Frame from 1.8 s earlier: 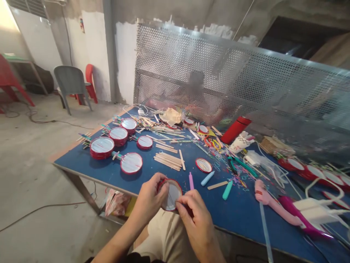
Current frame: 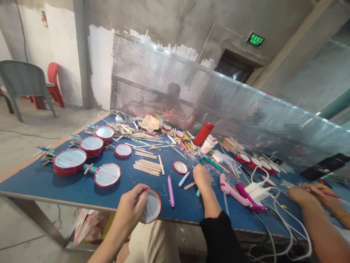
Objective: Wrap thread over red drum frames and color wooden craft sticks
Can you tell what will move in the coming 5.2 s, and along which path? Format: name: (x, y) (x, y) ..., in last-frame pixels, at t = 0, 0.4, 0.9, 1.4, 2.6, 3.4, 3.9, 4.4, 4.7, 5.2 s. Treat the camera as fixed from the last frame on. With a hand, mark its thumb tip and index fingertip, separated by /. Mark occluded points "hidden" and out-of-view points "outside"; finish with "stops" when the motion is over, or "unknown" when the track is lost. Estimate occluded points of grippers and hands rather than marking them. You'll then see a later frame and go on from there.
small red-rimmed drum frame: (149, 206) (149, 205) (147, 222) (143, 224) (149, 214) (150, 212) (148, 208) (145, 214) stops
thin blue elastic band: hidden (162, 188) (151, 197) (151, 201) (153, 213) (154, 211) hidden hidden hidden hidden
left hand: (147, 190)/(151, 195) (145, 190)/(151, 194) (153, 198)/(152, 196) (152, 202)/(148, 205) (150, 193)/(146, 199) (148, 194)/(145, 199) (146, 190)/(142, 195) (146, 201)/(146, 199) (145, 201)/(146, 200) (144, 199)/(144, 197)
right hand: (191, 167)/(195, 166) (167, 190)/(161, 196) (154, 194)/(155, 202) (153, 194)/(152, 204) (163, 216)/(157, 223) (163, 215)/(158, 224) (168, 210)/(164, 209) (154, 204)/(152, 204) (156, 200)/(150, 204) (162, 202)/(158, 205)

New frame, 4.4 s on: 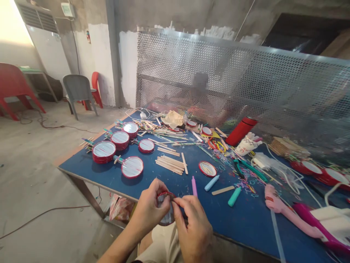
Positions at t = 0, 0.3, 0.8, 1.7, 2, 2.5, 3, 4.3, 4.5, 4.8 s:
small red-rimmed drum frame: (166, 209) (166, 208) (167, 207) (181, 191) (183, 191) (183, 192) (183, 192) (180, 200) (182, 202) (194, 187)
left hand: (167, 197)/(167, 194) (167, 196)/(168, 195) (165, 194)/(166, 193) (174, 202)/(171, 179) (170, 203)/(175, 178) (172, 204)/(174, 179) (170, 203)/(177, 179) (169, 188)/(174, 187) (172, 187)/(174, 184) (169, 192)/(173, 196)
right hand: (175, 201)/(174, 201) (178, 198)/(171, 200) (184, 201)/(180, 203) (190, 186)/(191, 191) (193, 186)/(193, 190) (194, 188)/(193, 190) (194, 188)/(193, 191) (192, 197)/(187, 199) (193, 194)/(190, 198) (201, 178)/(202, 184)

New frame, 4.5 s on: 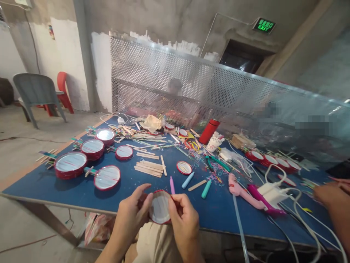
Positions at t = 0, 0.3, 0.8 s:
small red-rimmed drum frame: (160, 207) (172, 190) (179, 165)
left hand: (150, 194)/(153, 190) (148, 200)/(152, 203) (149, 202)/(153, 208)
right hand: (170, 197)/(168, 201) (178, 179)/(179, 185) (184, 160)/(185, 162)

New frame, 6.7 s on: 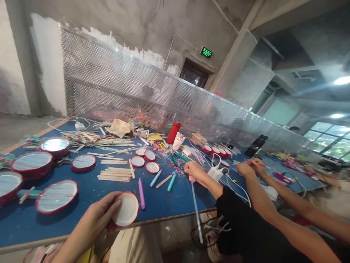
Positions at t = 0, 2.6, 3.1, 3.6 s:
left hand: (127, 201)/(128, 201) (123, 201)/(117, 208) (120, 198)/(114, 205) (119, 197)/(114, 204)

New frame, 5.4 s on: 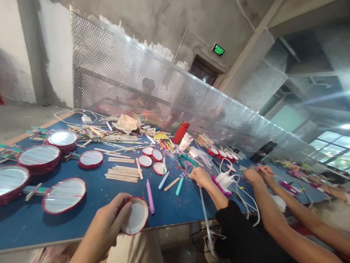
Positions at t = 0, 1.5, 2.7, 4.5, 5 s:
small red-rimmed drum frame: (135, 216) (134, 224) (129, 251) (131, 223) (129, 221)
thin blue elastic band: hidden hidden (139, 213) (125, 232) (124, 227)
left hand: (134, 205)/(135, 207) (131, 207)/(132, 213) (133, 222)/(131, 226) (125, 205)/(122, 210) (124, 203)/(120, 210)

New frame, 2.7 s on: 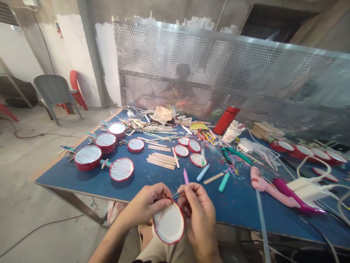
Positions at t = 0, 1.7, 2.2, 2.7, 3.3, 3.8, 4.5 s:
small red-rimmed drum frame: (168, 222) (170, 201) (168, 199) (168, 196) (171, 200) stops
thin blue elastic band: (176, 194) (164, 206) (163, 202) (164, 198) (168, 201) (170, 199) (170, 198)
left hand: (171, 201)/(169, 203) (163, 185)/(161, 188) (162, 182)/(159, 187) (161, 182)/(160, 186) (165, 188)/(162, 184) (169, 197)/(164, 189) (171, 211)/(164, 191)

